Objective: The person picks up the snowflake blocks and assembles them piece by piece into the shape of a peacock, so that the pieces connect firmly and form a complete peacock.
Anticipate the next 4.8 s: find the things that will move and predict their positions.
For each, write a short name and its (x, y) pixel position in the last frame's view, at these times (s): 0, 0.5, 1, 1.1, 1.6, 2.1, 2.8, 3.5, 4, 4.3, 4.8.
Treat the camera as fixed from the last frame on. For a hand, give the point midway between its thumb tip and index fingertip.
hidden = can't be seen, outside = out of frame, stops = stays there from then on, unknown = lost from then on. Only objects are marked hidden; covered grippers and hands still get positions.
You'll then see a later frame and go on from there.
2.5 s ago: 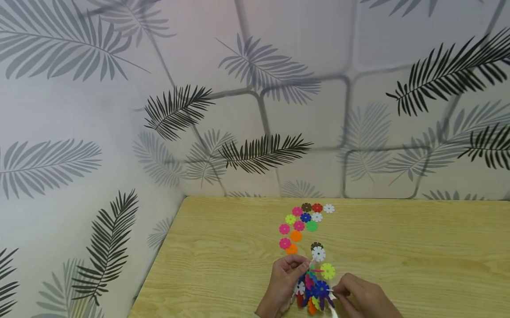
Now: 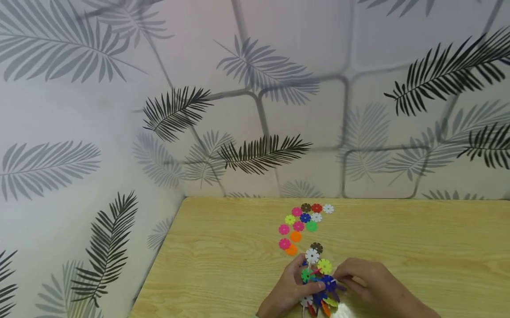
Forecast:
multicolored snowflake block peacock assembly: (318, 284) (333, 284) (318, 266) (315, 264) (318, 268) (324, 273) (335, 285) (338, 290) (338, 290) (337, 288) (332, 281)
white snowflake block: (333, 280) (343, 266) (325, 244) (321, 241) (325, 244) (333, 249) (348, 265) (352, 272) (352, 275) (350, 273) (334, 258)
brown snowflake block: (316, 248) (316, 248) hidden hidden hidden hidden (343, 258) (344, 264) (342, 265) (341, 263) (341, 259)
left hand: (317, 259) (319, 258) (307, 250) (304, 246) (306, 248) (312, 253) (322, 260) (325, 267) (327, 269) (325, 266) (314, 261)
right hand: (332, 271) (338, 255) (319, 238) (316, 241) (322, 247) (337, 253) (340, 247) (339, 256) (337, 257) (336, 256) (337, 250)

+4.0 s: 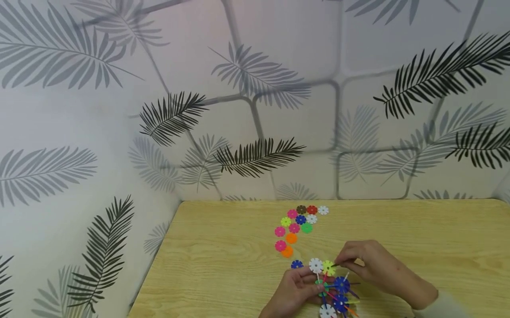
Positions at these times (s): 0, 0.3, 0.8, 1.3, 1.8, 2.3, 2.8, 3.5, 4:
multicolored snowflake block peacock assembly: (334, 290) (332, 288) (328, 281) (303, 264) (296, 261) (301, 264) (312, 274) (319, 281) (320, 283)
white snowflake block: (347, 275) (345, 273) (329, 259) (314, 245) (305, 242) (315, 250) (326, 259) (334, 268) (335, 271)
brown snowflake block: (337, 265) (336, 263) (335, 259) (309, 240) (300, 236) (308, 241) (322, 253) (330, 263) (331, 264)
blue snowflake block: (297, 265) (297, 265) (297, 265) hidden hidden hidden (324, 243) (327, 254) (326, 256)
left hand: (323, 269) (320, 266) (310, 262) (287, 250) (280, 246) (286, 248) (296, 256) (301, 261) (301, 263)
right hand: (332, 257) (331, 256) (332, 250) (313, 244) (299, 261) (313, 256) (323, 235) (324, 247) (323, 250)

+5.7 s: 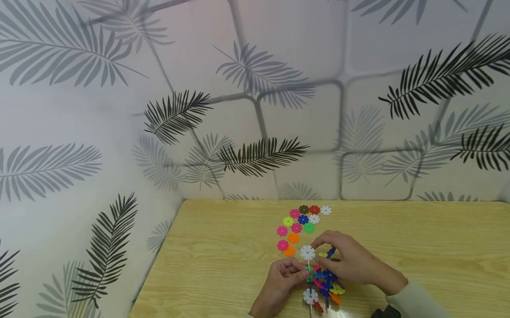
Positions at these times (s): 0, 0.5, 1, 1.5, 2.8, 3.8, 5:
multicolored snowflake block peacock assembly: (322, 281) (322, 282) (320, 278) (319, 277) (314, 280) (313, 283) (312, 285)
white snowflake block: hidden hidden (337, 267) (336, 267) (331, 275) (330, 281) (330, 284)
brown snowflake block: hidden hidden (333, 261) (332, 260) (330, 268) (329, 273) (329, 277)
blue snowflake block: (331, 253) (330, 253) (329, 253) (329, 253) (329, 259) (330, 263) (331, 268)
green snowflake block: (308, 228) (308, 228) (308, 228) (312, 231) (323, 251) (323, 257) (323, 263)
right hand: (308, 248) (305, 251) (307, 221) (306, 230) (319, 240) (318, 247) (318, 253)

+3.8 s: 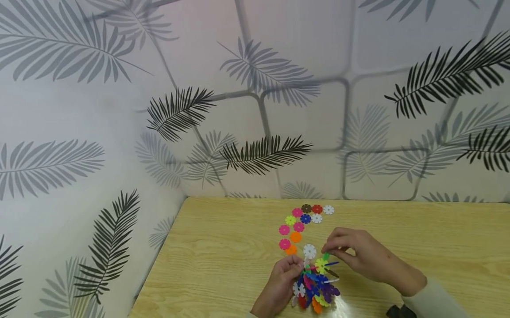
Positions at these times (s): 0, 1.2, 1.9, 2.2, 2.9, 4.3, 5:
white snowflake block: (332, 281) (332, 284) (331, 285) (332, 282) (335, 267) hidden hidden
brown snowflake block: (331, 273) (331, 277) (330, 278) (331, 275) (331, 259) (337, 268) (338, 270)
blue snowflake block: (332, 263) (333, 268) (332, 270) (332, 266) (329, 251) (337, 260) (338, 262)
green snowflake block: (326, 257) (326, 263) (325, 266) (325, 262) (322, 247) (331, 252) (332, 254)
white snowflake block: (316, 218) (316, 218) (316, 218) (316, 218) (316, 218) (325, 238) (323, 236)
right hand: (321, 247) (321, 253) (321, 256) (320, 252) (327, 234) (316, 233) (320, 227)

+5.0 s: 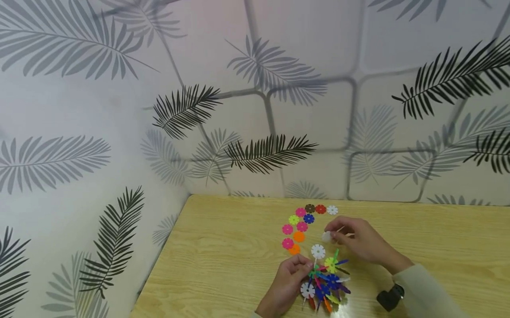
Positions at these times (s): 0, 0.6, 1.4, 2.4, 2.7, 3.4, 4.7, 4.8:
brown snowflake block: (342, 270) (343, 274) (342, 276) (342, 281) (342, 282) (343, 274) stops
white snowflake block: (327, 236) (322, 241) (320, 245) (322, 249) (323, 250) (321, 242) stops
white snowflake block: (332, 209) (332, 209) (332, 209) (332, 209) (332, 209) (332, 209) (341, 226) (341, 225)
right hand: (324, 227) (320, 231) (318, 237) (316, 240) (318, 240) (323, 217) (335, 220) (334, 220)

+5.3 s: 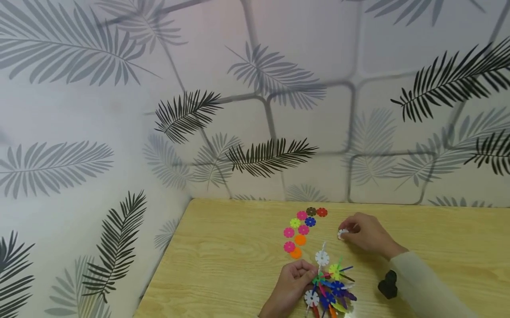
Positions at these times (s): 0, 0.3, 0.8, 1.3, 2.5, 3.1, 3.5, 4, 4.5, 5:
white snowflake block: (343, 233) (340, 236) (333, 247) (331, 251) stops
right hand: (334, 228) (335, 230) (330, 239) (328, 243) stops

